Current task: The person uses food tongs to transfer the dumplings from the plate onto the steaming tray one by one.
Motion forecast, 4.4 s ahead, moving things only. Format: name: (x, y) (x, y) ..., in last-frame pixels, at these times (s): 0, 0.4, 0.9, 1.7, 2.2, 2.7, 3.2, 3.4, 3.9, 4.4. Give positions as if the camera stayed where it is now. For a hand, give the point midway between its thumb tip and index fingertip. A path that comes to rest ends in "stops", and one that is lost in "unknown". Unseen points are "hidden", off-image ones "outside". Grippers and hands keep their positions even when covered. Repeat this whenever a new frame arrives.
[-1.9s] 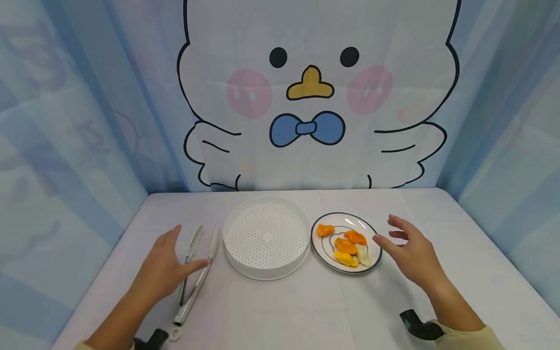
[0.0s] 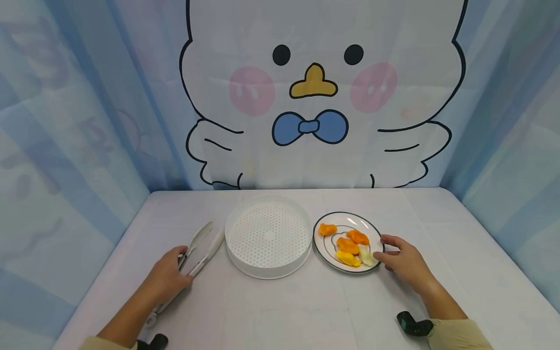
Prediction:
metal food tongs with white tips: (187, 267) (187, 267) (185, 254) (197, 247) (221, 242) (249, 236) (271, 239) (279, 242) (289, 245) (297, 249)
left hand: (193, 261) (193, 263) (190, 250) (207, 241) (228, 239) (255, 234) (276, 239) (283, 242) (293, 246) (301, 250)

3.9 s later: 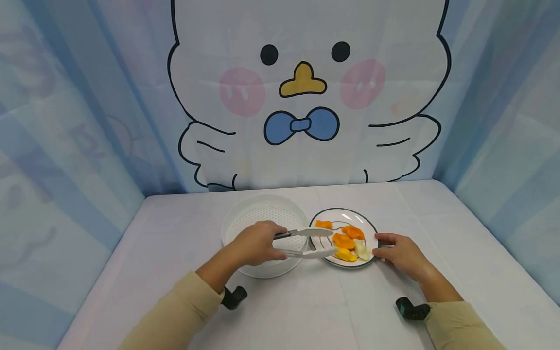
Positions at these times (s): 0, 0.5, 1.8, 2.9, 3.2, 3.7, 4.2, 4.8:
metal food tongs with white tips: (284, 243) (293, 247) (302, 250) (245, 222) (227, 220) (220, 219) stops
yellow dumpling: (346, 255) (346, 255) (349, 253) (294, 211) (274, 205) (260, 203) (258, 206) (258, 210)
left hand: (289, 244) (297, 247) (306, 251) (250, 222) (233, 220) (223, 219) stops

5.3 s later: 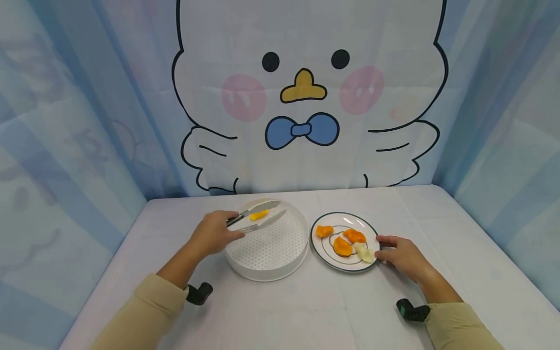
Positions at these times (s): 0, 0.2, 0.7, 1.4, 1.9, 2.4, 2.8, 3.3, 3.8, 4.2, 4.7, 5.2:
metal food tongs with white tips: (238, 225) (251, 229) (281, 240) (295, 240) (303, 241) (306, 242) (307, 243) (304, 243) (304, 238) (304, 242) (302, 243) (283, 229)
orange dumpling: (343, 247) (343, 247) (343, 247) (343, 247) (343, 247) (343, 247) (343, 247) (343, 247) (345, 248) (345, 248) (346, 248) (331, 225)
left hand: (243, 224) (256, 227) (285, 240) (300, 241) (306, 242) (309, 243) (308, 245) (306, 244) (307, 240) (308, 243) (306, 243) (288, 229)

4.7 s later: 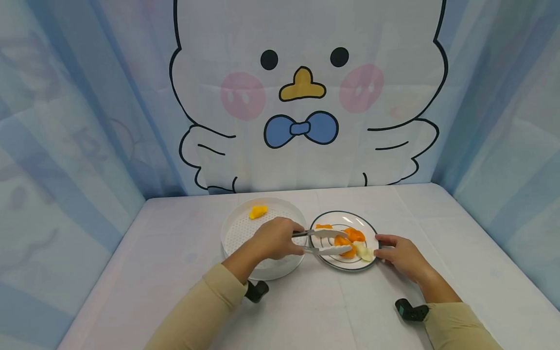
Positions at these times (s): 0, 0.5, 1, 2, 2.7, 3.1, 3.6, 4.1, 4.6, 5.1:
metal food tongs with white tips: (301, 242) (282, 228) (250, 218) (239, 223) (239, 221) (242, 220) (257, 224) (277, 224) (293, 226) (301, 229)
orange dumpling: (345, 247) (330, 225) (297, 205) (277, 215) (272, 216) stops
left hand: (305, 242) (287, 228) (256, 218) (242, 224) (242, 221) (247, 219) (262, 223) (282, 224) (297, 226) (306, 229)

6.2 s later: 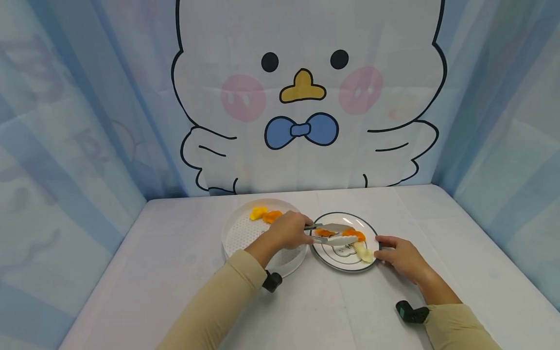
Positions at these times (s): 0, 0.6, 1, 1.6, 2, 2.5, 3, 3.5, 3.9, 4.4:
metal food tongs with white tips: (312, 232) (305, 230) (277, 222) (246, 222) (239, 228) (242, 230) (242, 227) (250, 226) (262, 229) (281, 229)
orange dumpling: (353, 234) (352, 230) (326, 216) (296, 211) (286, 216) (285, 220) stops
left hand: (315, 234) (308, 230) (282, 222) (251, 221) (243, 226) (245, 229) (246, 226) (255, 225) (267, 228) (284, 230)

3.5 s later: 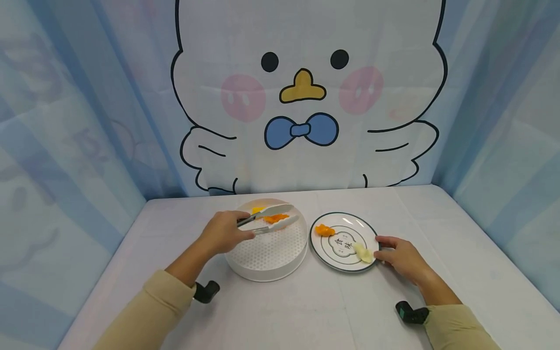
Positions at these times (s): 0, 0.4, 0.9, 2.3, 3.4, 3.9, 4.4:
metal food tongs with white tips: (249, 227) (262, 229) (280, 230) (300, 232) (299, 228) (300, 230) (302, 238)
left hand: (254, 225) (267, 228) (284, 231) (302, 236) (301, 233) (300, 236) (303, 241)

